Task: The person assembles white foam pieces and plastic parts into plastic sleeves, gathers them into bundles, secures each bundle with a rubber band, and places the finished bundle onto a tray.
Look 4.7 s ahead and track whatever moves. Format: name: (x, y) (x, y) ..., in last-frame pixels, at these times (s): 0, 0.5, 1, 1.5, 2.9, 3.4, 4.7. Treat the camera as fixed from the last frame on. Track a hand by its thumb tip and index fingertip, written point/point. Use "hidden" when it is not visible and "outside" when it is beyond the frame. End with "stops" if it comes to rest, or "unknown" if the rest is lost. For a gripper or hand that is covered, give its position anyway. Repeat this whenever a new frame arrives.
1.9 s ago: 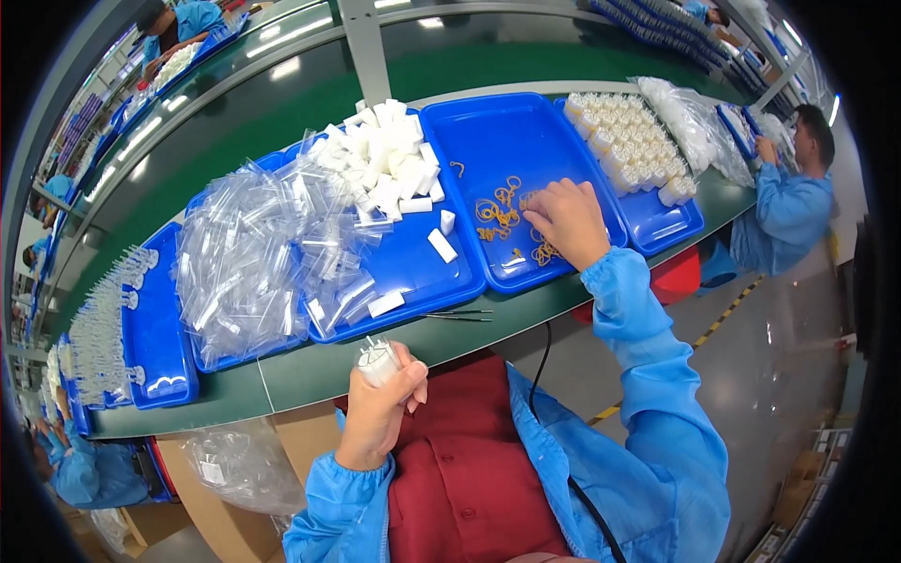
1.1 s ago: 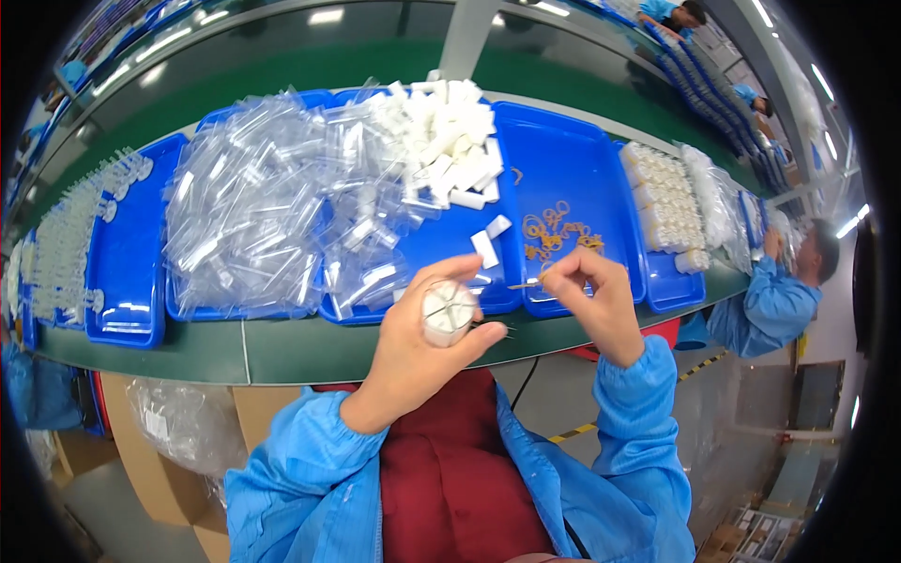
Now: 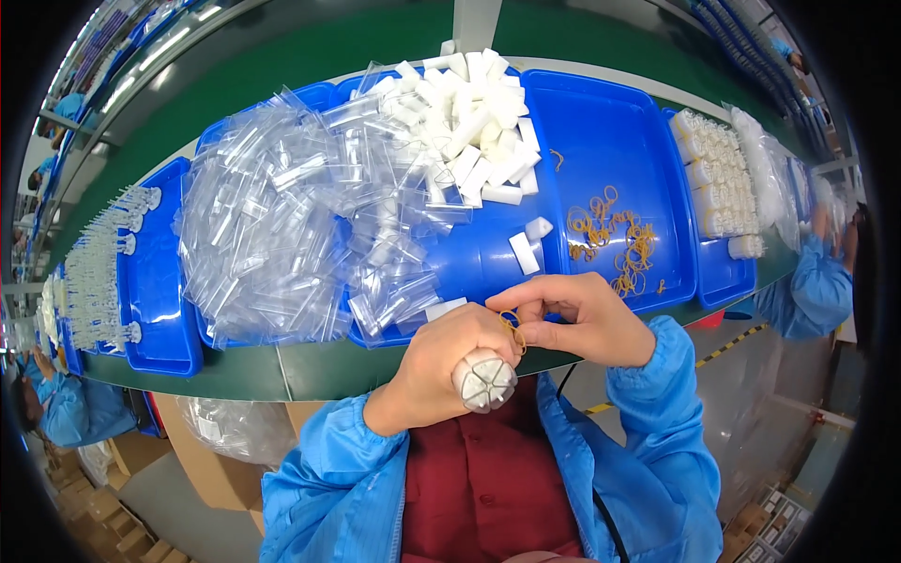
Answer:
round bundle of sleeved white foam pieces: (484, 380) (465, 358) (465, 335) (502, 358) (502, 338) (521, 344) (496, 325)
yellow rubber band: (512, 332) (514, 312) (523, 330) (487, 360) (493, 340) (498, 350) (500, 338)
left hand: (514, 363)/(510, 354) (510, 360)/(496, 339) (495, 332)/(483, 309) (524, 376)/(520, 340) (524, 348)/(467, 239) (531, 369)/(498, 251) (516, 376)/(475, 273)
right hand: (522, 337)/(498, 312) (524, 320)/(527, 310) (583, 343)/(573, 334) (509, 394)/(497, 315) (502, 382)/(499, 305) (506, 373)/(515, 314) (517, 367)/(526, 299)

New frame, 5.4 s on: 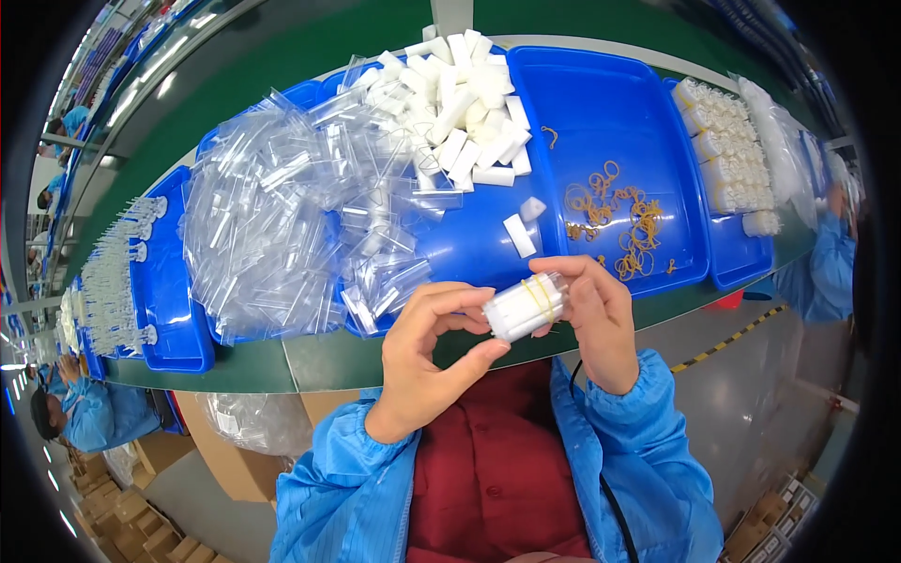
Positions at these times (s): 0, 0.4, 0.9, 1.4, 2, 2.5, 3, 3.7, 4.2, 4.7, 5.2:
round bundle of sleeved white foam pieces: (525, 307) (520, 299) (539, 311) (533, 317) (547, 328) (754, 228) (747, 225) (676, 263) (500, 358) (493, 343) (569, 313)
yellow rubber band: (538, 297) (527, 294) (534, 321) (528, 320) hidden hidden hidden (681, 273) (502, 372) (496, 351) (562, 302)
left hand: (499, 342)/(487, 288) (483, 325)/(483, 285) (521, 337)/(526, 300) (504, 340)/(531, 315) (516, 348)/(533, 317) (513, 339)/(522, 306) (506, 341)/(521, 322) (527, 361)/(516, 294) (504, 402)/(480, 316) (506, 403)/(471, 302) (530, 406)/(488, 274)
right hand: (577, 274)/(539, 262) (592, 275)/(544, 260) (541, 340)/(540, 279) (536, 319)/(502, 278) (545, 352)/(549, 274) (747, 222)/(765, 213) (748, 229)/(758, 221) (658, 287)/(705, 285) (510, 410)/(515, 311) (503, 394)/(505, 296) (565, 337)/(598, 291)

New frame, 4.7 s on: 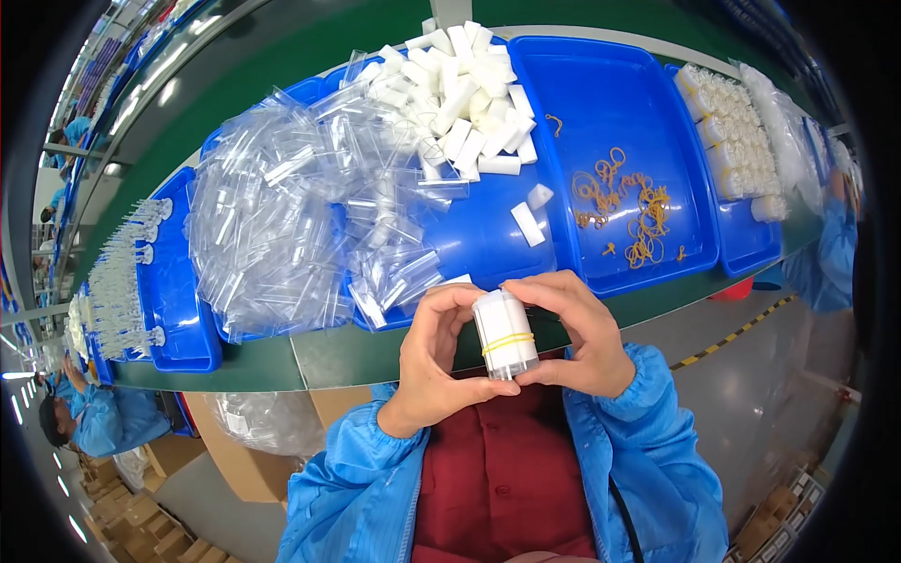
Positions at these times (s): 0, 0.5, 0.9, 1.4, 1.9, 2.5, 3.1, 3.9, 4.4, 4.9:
round bundle of sleeved white foam pieces: (504, 334) (580, 301) (759, 211) stops
yellow rubber band: (507, 342) (572, 289) hidden hidden hidden hidden hidden hidden hidden hidden
white plastic pronged base: hidden hidden hidden hidden hidden hidden hidden (417, 355) (461, 322) (464, 334)
white foam wedge: (539, 196) (539, 196) (539, 196) (539, 196) (539, 196) (535, 205) (545, 191) (473, 241) (478, 286) (483, 326)
left hand: (519, 395)/(480, 292) (543, 396)/(496, 264) (508, 330)/(502, 285) (518, 387)/(528, 385) (559, 562)/(621, 520) outside/(578, 536) (168, 326)/(160, 327) (412, 396)/(397, 385) (461, 355)/(447, 342) (453, 359)/(457, 342)
right hand: (515, 386)/(515, 285) (577, 326)/(609, 277) (755, 214)/(776, 212) (741, 211)/(764, 206) (697, 232)/(714, 208) (550, 214)/(533, 182) (544, 186)/(543, 155) (475, 199)/(449, 201) (466, 270)/(449, 259) (479, 311)/(471, 309)

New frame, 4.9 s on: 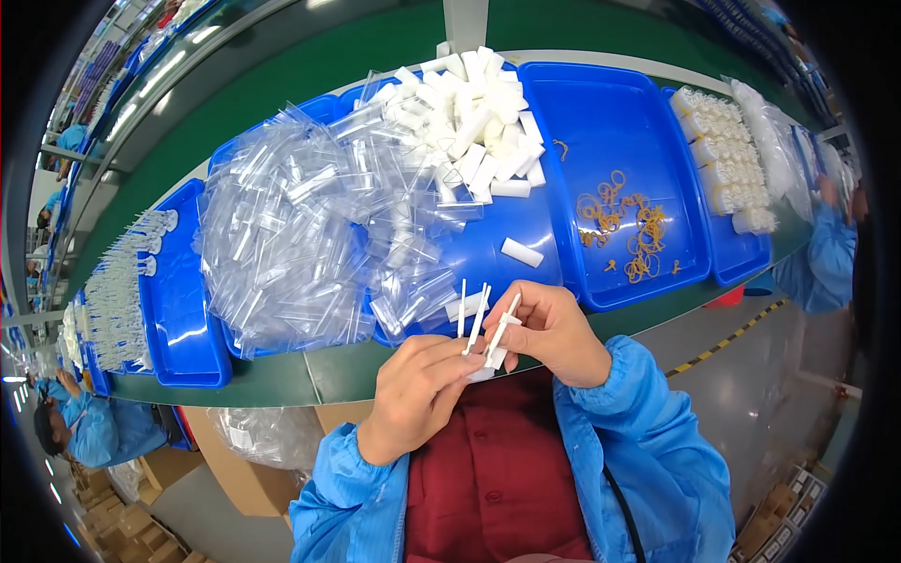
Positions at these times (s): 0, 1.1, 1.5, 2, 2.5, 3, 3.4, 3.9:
white plastic pronged base: (481, 346) (483, 345) (479, 338) (455, 338) (451, 333) (488, 347) stops
white foam wedge: (500, 339) (503, 335) (500, 337) (469, 340) (465, 320) (510, 335) stops
white foam wedge: (522, 252) (526, 266) (508, 304) (470, 324) (461, 316) (495, 330) stops
white foam wedge: (510, 187) (510, 187) (510, 187) (510, 187) (492, 196) (515, 260) (521, 273) (515, 297)
left hand: (469, 370)/(478, 354) (476, 368)/(484, 346) (478, 363)/(482, 338) (457, 361)/(434, 339) (455, 359)/(444, 332) (480, 374)/(497, 351) stops
right hand: (495, 325)/(486, 323) (531, 247)/(517, 235) (518, 284)/(519, 270) (477, 321)/(473, 295) (521, 237)/(502, 218) (519, 248)/(508, 229) (531, 249)/(530, 239) (521, 275)/(521, 261)

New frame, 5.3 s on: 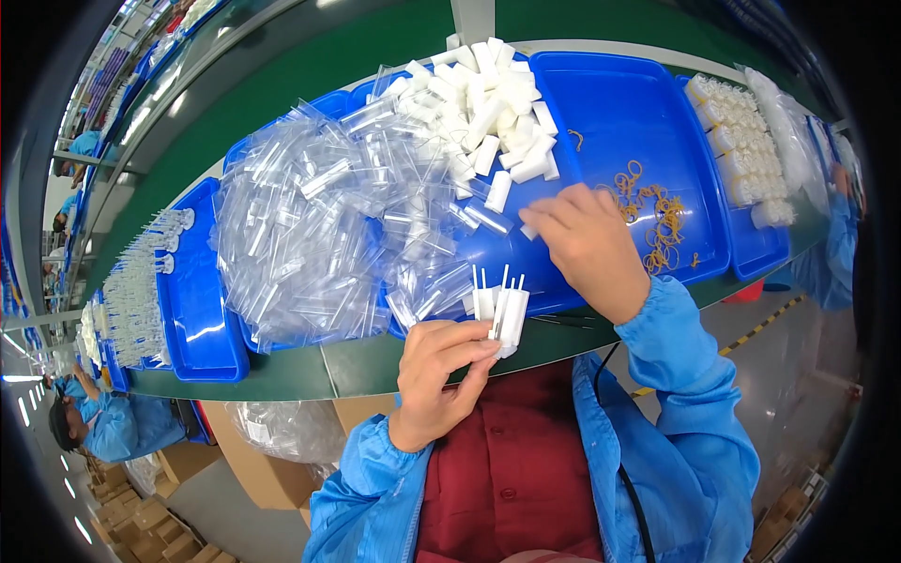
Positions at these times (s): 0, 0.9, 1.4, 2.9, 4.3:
white foam wedge: (532, 228) (499, 307) (491, 310) (502, 312) hidden
white foam wedge: (498, 191) (498, 191) (499, 195) (535, 225) (509, 315)
left hand: (493, 353)/(491, 343) (483, 357)/(499, 342) (485, 350)/(475, 332) (491, 368)/(519, 345) (495, 347)/(493, 313)
right hand: (557, 230)/(535, 217) (508, 299)/(504, 285) (530, 206)/(507, 189) (532, 224)/(531, 200) (522, 316)/(517, 284)

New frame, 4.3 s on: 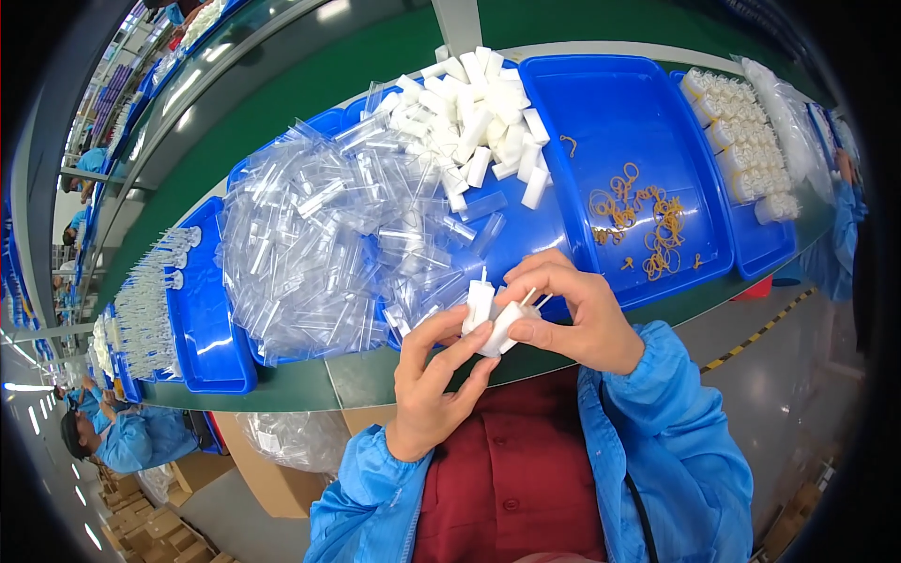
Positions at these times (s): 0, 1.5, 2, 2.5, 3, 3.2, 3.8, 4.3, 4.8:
white plastic pronged base: (493, 336) (503, 339) (462, 304) (469, 320) (484, 328) (482, 325) (488, 326) (486, 318) (493, 319)
white foam wedge: (511, 328) (518, 335) (480, 301) (486, 319) (501, 325) (498, 322) (502, 323) hidden hidden
white foam wedge: (479, 304) (495, 309) (455, 268) (462, 289) (482, 297) (479, 295) (484, 295) stops
white foam wedge: (503, 327) (511, 334) (470, 302) (474, 324) (489, 329) (488, 324) hidden hidden hidden
clear plastic sleeve: (487, 234) (487, 234) (487, 234) (530, 235) (546, 257) (538, 278) (520, 302) (523, 306) (521, 310)
left hand: (492, 358)/(486, 325) (498, 365)/(487, 330) (474, 324)/(446, 292) (473, 337)/(449, 312) (492, 345)/(471, 319) (490, 344)/(469, 317) (493, 336)/(482, 311) (502, 327)/(503, 307) (502, 334)/(501, 305)
right hand: (515, 328)/(510, 295) (530, 335)/(524, 306) (536, 246)/(520, 221) (525, 265)/(520, 231) (560, 238)/(548, 234) (554, 251)/(544, 252) (528, 290)/(534, 272) (528, 301)/(538, 284) (526, 296)/(530, 284)

